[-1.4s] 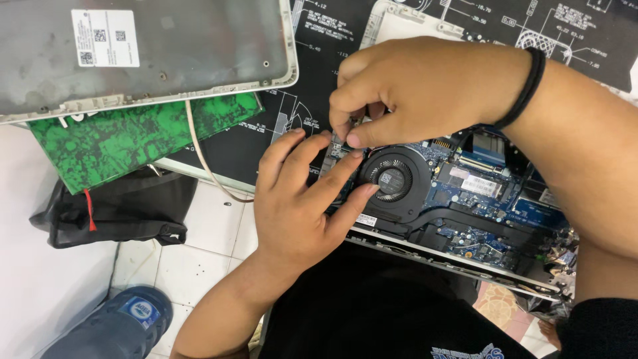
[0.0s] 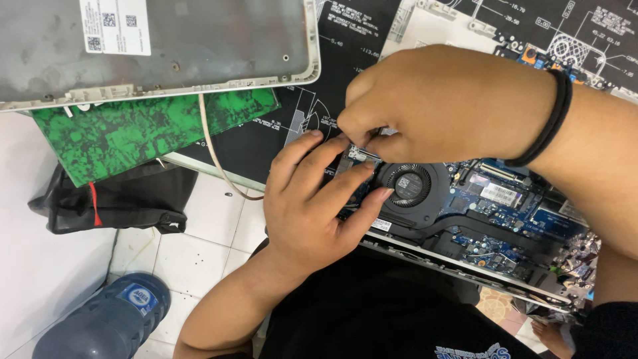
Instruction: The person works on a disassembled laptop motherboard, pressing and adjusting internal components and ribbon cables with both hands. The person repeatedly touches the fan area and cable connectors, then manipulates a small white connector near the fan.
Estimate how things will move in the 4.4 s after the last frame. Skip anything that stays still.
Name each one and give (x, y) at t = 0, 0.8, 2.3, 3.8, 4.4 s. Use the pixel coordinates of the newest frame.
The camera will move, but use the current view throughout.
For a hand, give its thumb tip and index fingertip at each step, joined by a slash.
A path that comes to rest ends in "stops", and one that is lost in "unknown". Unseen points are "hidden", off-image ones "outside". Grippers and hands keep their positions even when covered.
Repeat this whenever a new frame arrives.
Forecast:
right hand: (374, 150)/(359, 142) (379, 151)/(361, 142) (379, 150)/(369, 142) (375, 149)/(365, 139) (387, 152)/(371, 139)

